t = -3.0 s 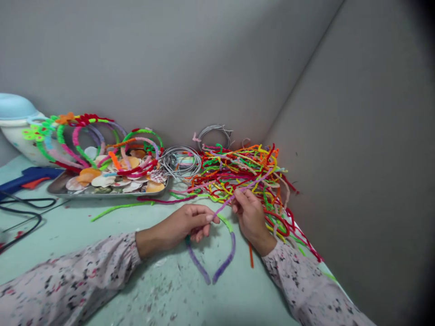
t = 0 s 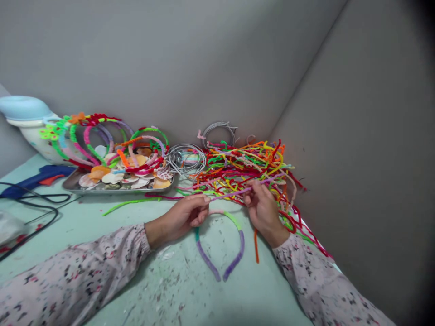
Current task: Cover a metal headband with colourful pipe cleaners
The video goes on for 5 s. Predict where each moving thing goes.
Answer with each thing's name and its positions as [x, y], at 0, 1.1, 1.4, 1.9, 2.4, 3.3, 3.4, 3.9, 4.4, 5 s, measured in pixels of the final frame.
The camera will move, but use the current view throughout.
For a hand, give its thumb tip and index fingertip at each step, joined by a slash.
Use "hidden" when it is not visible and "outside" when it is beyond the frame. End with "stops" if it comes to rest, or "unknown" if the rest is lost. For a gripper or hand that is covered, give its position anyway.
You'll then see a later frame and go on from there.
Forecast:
purple pipe cleaner: [243, 191] [240, 184] [227, 203] [213, 217] stops
scissors with yellow and red handles: hidden hidden hidden [267, 216] [268, 215] [278, 211] [282, 210] [255, 208] [229, 211] [229, 209]
left hand: [210, 200]/[203, 211] [216, 208]/[217, 211] [218, 209]/[222, 208] [216, 208]/[216, 207] [217, 205]/[215, 204] [212, 204]/[213, 200] [213, 205]/[214, 200] [213, 204]/[213, 200] [214, 203]/[213, 202] [215, 207]/[213, 204]
right hand: [252, 181]/[248, 184] [237, 192]/[234, 189] [232, 197]/[231, 201] [214, 217]/[214, 222] [271, 215]/[263, 207] [276, 214]/[265, 201] [274, 212]/[265, 200] [246, 213]/[235, 195] [232, 216]/[222, 200] [234, 215]/[223, 199]

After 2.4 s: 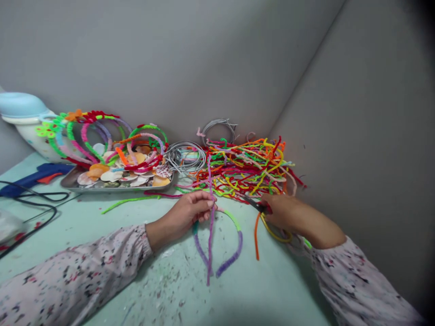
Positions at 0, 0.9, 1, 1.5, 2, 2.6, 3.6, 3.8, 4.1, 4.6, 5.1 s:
scissors with yellow and red handles: [268, 214] [278, 209] [282, 209] [255, 207] [229, 210] [229, 208] [232, 208] stops
right hand: [270, 213]/[263, 205] [276, 212]/[264, 200] [274, 210]/[264, 199] [246, 211]/[235, 193] [232, 214]/[222, 199] [234, 214]/[223, 197] [230, 211]/[225, 197] [233, 211]/[226, 197] [234, 211]/[226, 198] [234, 212]/[226, 201] [236, 213]/[227, 203]

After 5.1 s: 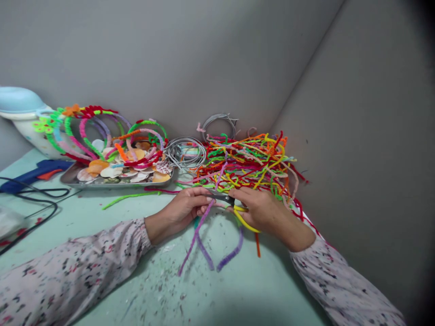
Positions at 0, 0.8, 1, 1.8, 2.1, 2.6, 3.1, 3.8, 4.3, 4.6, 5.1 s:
purple pipe cleaner: [207, 211] [209, 213] [210, 214] [210, 212] [207, 211] [207, 211] [210, 212] [210, 218] stops
scissors with yellow and red handles: [235, 205] [233, 205] [234, 206] [243, 196] [231, 206] [229, 206] [229, 206] [229, 206] [229, 207] [230, 208] [241, 195]
right hand: [237, 208]/[228, 197] [231, 211]/[230, 200] [229, 211]/[232, 204] [229, 203]/[231, 187] [226, 213]/[224, 198] [227, 211]/[224, 198] [226, 211]/[223, 197] [225, 212]/[222, 199] [224, 213]/[223, 202] [226, 212]/[225, 204] [228, 199]/[231, 188]

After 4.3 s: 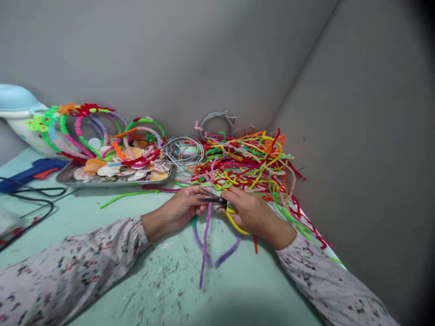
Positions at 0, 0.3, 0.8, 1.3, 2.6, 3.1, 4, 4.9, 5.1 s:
purple pipe cleaner: [209, 217] [209, 218] [209, 218] [211, 229] [204, 229] [203, 248] [186, 254] stops
scissors with yellow and red handles: [226, 205] [227, 205] [239, 192] [241, 186] [257, 180] [238, 190] [241, 186] [228, 199] [228, 200]
left hand: [212, 203]/[212, 196] [212, 204]/[212, 196] [213, 201]/[213, 196] [219, 218]/[219, 212] [222, 213]/[219, 215] [219, 205]/[218, 207] [218, 205]/[218, 205] [214, 196]/[216, 195] [215, 197]/[215, 197]
right hand: [221, 210]/[221, 200] [224, 209]/[222, 202] [226, 197]/[228, 186] [226, 192]/[231, 181] [242, 180]/[246, 176] [223, 195]/[227, 184] [228, 190]/[231, 180] [236, 203]/[225, 189] [235, 204]/[225, 189]

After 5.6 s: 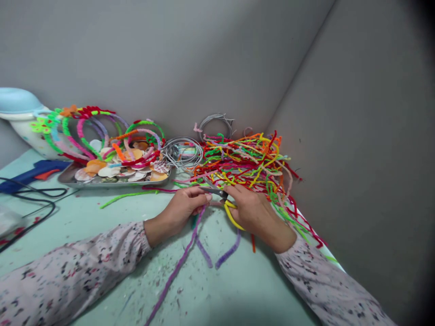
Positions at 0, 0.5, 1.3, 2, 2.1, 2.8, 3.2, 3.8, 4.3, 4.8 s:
purple pipe cleaner: [186, 253] [186, 251] [186, 254] [186, 254] [186, 254] [186, 255] [186, 255] [178, 252] [168, 244] [168, 247]
scissors with yellow and red handles: [226, 200] [230, 198] [227, 201] [229, 202] [228, 201] [228, 202] [239, 188] [235, 185] [225, 202] [226, 201]
left hand: [213, 197]/[211, 200] [213, 197]/[213, 194] [214, 199]/[214, 196] [214, 198]/[212, 199] [214, 197]/[212, 198] [214, 200]/[214, 199] [216, 200]/[218, 199] [220, 207]/[220, 211] [209, 197]/[210, 196] [208, 199]/[215, 192]
right hand: [234, 204]/[223, 191] [232, 201]/[227, 188] [234, 206]/[224, 191] [235, 204]/[226, 197] [231, 204]/[225, 199] [229, 205]/[224, 195] [225, 193]/[227, 182] [223, 193]/[225, 183] [228, 208]/[220, 191] [229, 206]/[221, 191]

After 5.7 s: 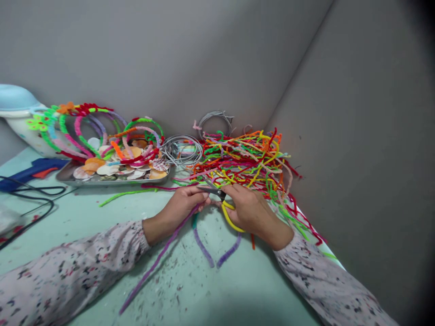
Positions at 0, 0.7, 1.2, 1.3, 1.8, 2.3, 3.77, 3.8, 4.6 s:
right hand: [226, 204]/[221, 191] [223, 206]/[221, 198] [227, 203]/[224, 200] [225, 204]/[222, 198] [228, 204]/[221, 189] [225, 204]/[223, 196] stops

